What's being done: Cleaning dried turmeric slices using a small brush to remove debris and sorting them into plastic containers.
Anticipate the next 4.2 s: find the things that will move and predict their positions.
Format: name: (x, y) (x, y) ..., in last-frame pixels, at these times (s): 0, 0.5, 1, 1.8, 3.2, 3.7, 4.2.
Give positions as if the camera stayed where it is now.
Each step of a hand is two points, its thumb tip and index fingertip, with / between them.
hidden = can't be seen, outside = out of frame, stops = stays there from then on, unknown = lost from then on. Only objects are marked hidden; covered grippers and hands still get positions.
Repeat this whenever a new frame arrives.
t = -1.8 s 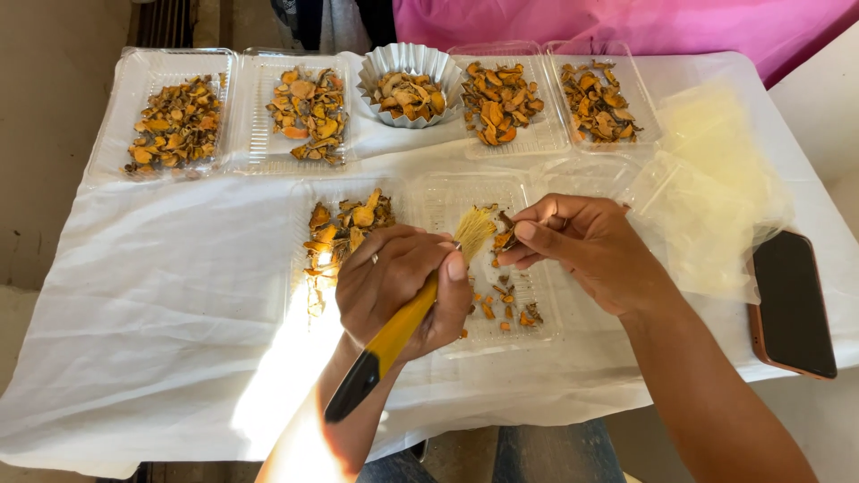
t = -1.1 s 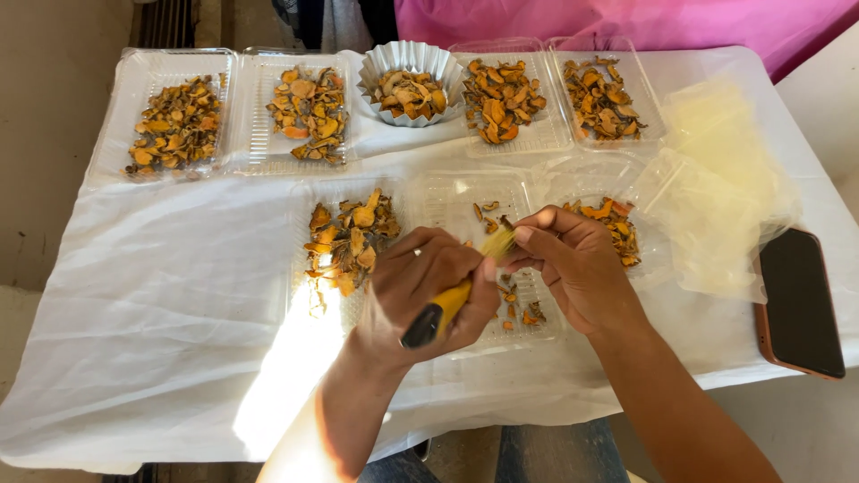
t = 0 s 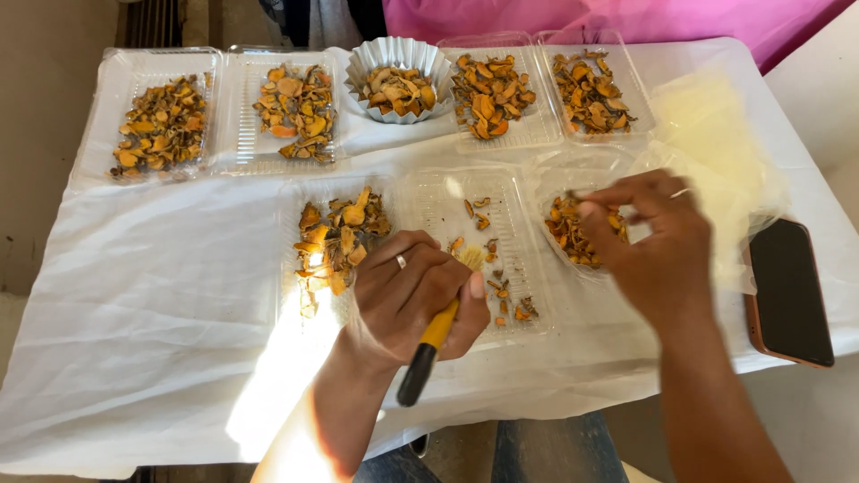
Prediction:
small yellow-handled brush: (440, 326) (435, 327) (428, 324) (465, 301) (427, 291) (417, 332) (439, 301)
left hand: (480, 275)/(459, 293) (474, 271)/(456, 283) (464, 264)/(457, 270) (487, 262)/(479, 274) (452, 245)/(449, 257) (476, 278)/(467, 275) (468, 266)/(463, 281)
right hand: (588, 209)/(588, 201) (603, 192)/(600, 177) (506, 272)/(513, 269) (518, 260)/(512, 251) (478, 290)/(498, 288) (509, 263)/(503, 255) (502, 257)/(491, 253)

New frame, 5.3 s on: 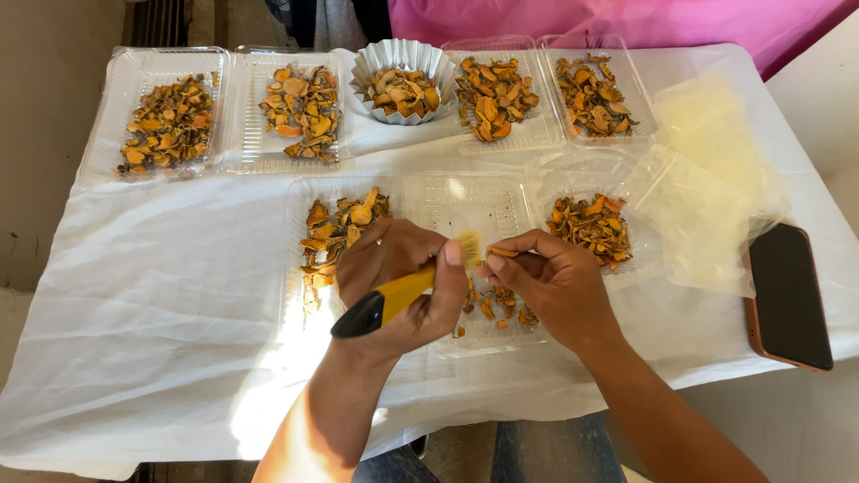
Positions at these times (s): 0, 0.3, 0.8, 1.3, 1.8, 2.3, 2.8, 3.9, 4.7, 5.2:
small yellow-handled brush: (405, 288) (433, 296) (431, 289) (437, 296) (457, 296) (450, 311) (423, 332) (450, 362) (496, 370) (390, 366)
dried turmeric slice: (501, 252) (498, 261) (590, 215) hidden hidden hidden hidden hidden hidden hidden
dried turmeric slice: hidden hidden hidden hidden hidden hidden hidden (509, 269) (533, 268) hidden
left hand: (454, 245)/(453, 263) (471, 255)/(470, 268) (472, 243)/(452, 269) (472, 245)/(456, 268) (486, 258)/(480, 270) (488, 257)/(482, 263) (471, 277)/(457, 267) (477, 344)/(465, 321) (528, 352)/(518, 327) (412, 343)/(399, 331)
right hand: (496, 264)/(495, 255) (495, 272)/(495, 260) (591, 228)/(594, 213) (573, 234)/(566, 199) (496, 264)/(496, 262) (512, 268)/(512, 262) (589, 224)/(604, 223) (514, 276)/(514, 274) (535, 275)/(545, 283) (468, 215)/(462, 226)

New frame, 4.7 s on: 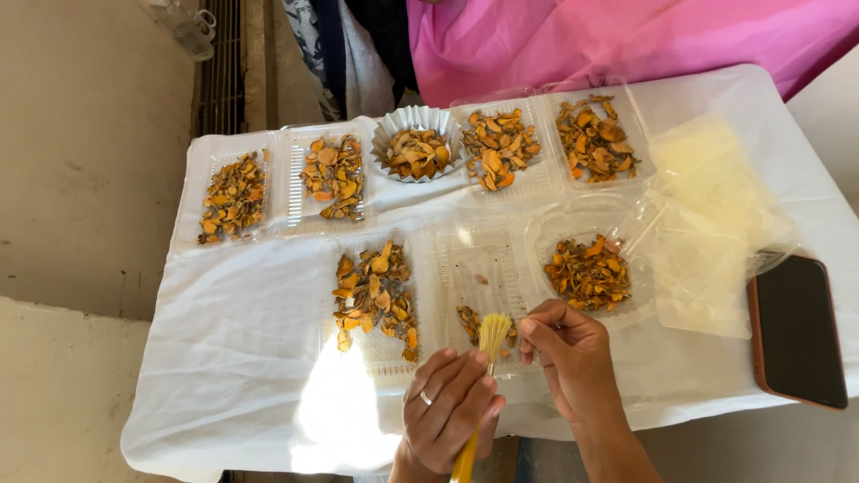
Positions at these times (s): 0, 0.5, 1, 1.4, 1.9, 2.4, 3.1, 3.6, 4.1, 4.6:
small yellow-handled brush: (474, 419) (391, 415) (384, 413) (397, 406) (426, 409) (409, 396) (398, 410) (436, 399) (406, 393) (423, 394)
dried turmeric slice: (481, 279) (481, 279) (444, 274) (434, 308) (504, 325) (596, 275) hidden hidden hidden hidden
dried turmeric slice: hidden hidden hidden hidden (468, 316) (468, 316) (459, 318) (489, 311) (489, 324) (491, 320)
left hand: (500, 405)/(493, 382) (408, 396)/(399, 385) (404, 387)/(395, 379) (418, 378)/(411, 370) (452, 370)/(451, 363) (434, 361)/(432, 351) (421, 373)/(417, 365) (465, 364)/(462, 356) (438, 366)/(437, 355) (453, 360)/(453, 356)
right hand: (524, 325)/(532, 333) (468, 270)/(465, 277) (461, 272)/(459, 259) (461, 308)/(452, 296) (514, 332)/(509, 318) (601, 280)/(611, 276) (469, 320)/(466, 319) (492, 317)/(493, 313) (493, 335)/(487, 312) (497, 331)/(493, 308)

